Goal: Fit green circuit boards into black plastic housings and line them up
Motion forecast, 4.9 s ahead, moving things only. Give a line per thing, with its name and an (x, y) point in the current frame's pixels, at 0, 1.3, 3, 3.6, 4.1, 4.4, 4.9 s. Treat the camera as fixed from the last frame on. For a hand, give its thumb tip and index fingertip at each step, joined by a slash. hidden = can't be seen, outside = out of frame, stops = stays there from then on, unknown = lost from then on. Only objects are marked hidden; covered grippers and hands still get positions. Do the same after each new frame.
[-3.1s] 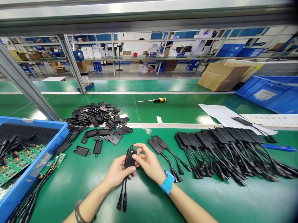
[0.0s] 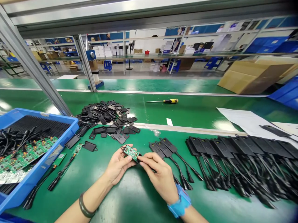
green circuit board with cables: (132, 152) (128, 155) (129, 159) (132, 166) (130, 163) (129, 161) (126, 158)
black plastic housing: (129, 152) (127, 155) (130, 160) (131, 165) (129, 164) (128, 162) (125, 160)
left hand: (132, 156)/(131, 145) (130, 152)/(127, 148) (138, 163)/(138, 161) (134, 172)/(137, 168) unknown
right hand: (143, 162)/(137, 157) (133, 165)/(136, 174) (132, 158)/(131, 159) unknown

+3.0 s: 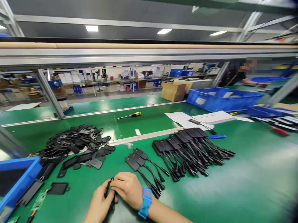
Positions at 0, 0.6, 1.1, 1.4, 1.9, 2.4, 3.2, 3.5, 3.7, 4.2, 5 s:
green circuit board with cables: (110, 189) (114, 196) (111, 194) (108, 192) (104, 190) (102, 182) (114, 191) (115, 188) (115, 188) (114, 189) hidden
black plastic housing: (109, 188) (115, 194) (111, 193) (109, 192) (106, 191) (104, 182) (115, 191) (116, 188) (115, 188) (115, 188) (127, 171)
flat black plastic cover: hidden hidden hidden hidden hidden (109, 150) (115, 189) (116, 187) (116, 186) (115, 187) (126, 170)
left hand: (117, 188)/(118, 186) (117, 202)/(119, 196) unknown

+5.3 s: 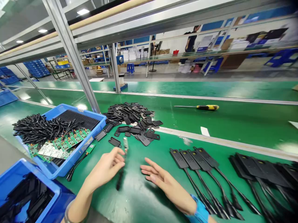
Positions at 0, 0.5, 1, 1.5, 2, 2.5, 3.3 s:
green circuit board with cables: (126, 145) (151, 148) (152, 151) (151, 153) (148, 155) stops
black plastic housing: (115, 142) (135, 147) (149, 152) (150, 153) (148, 155) stops
left hand: (119, 160)/(123, 153) (143, 144)/(141, 141) (154, 156)/(152, 144) (154, 153)/(152, 144) (151, 148)/(150, 147) stops
right hand: (150, 173)/(145, 160) (163, 161)/(159, 160) (164, 161)/(163, 159) (161, 162)/(162, 160) (156, 163)/(158, 164) (154, 163)/(160, 172) (153, 162)/(156, 171)

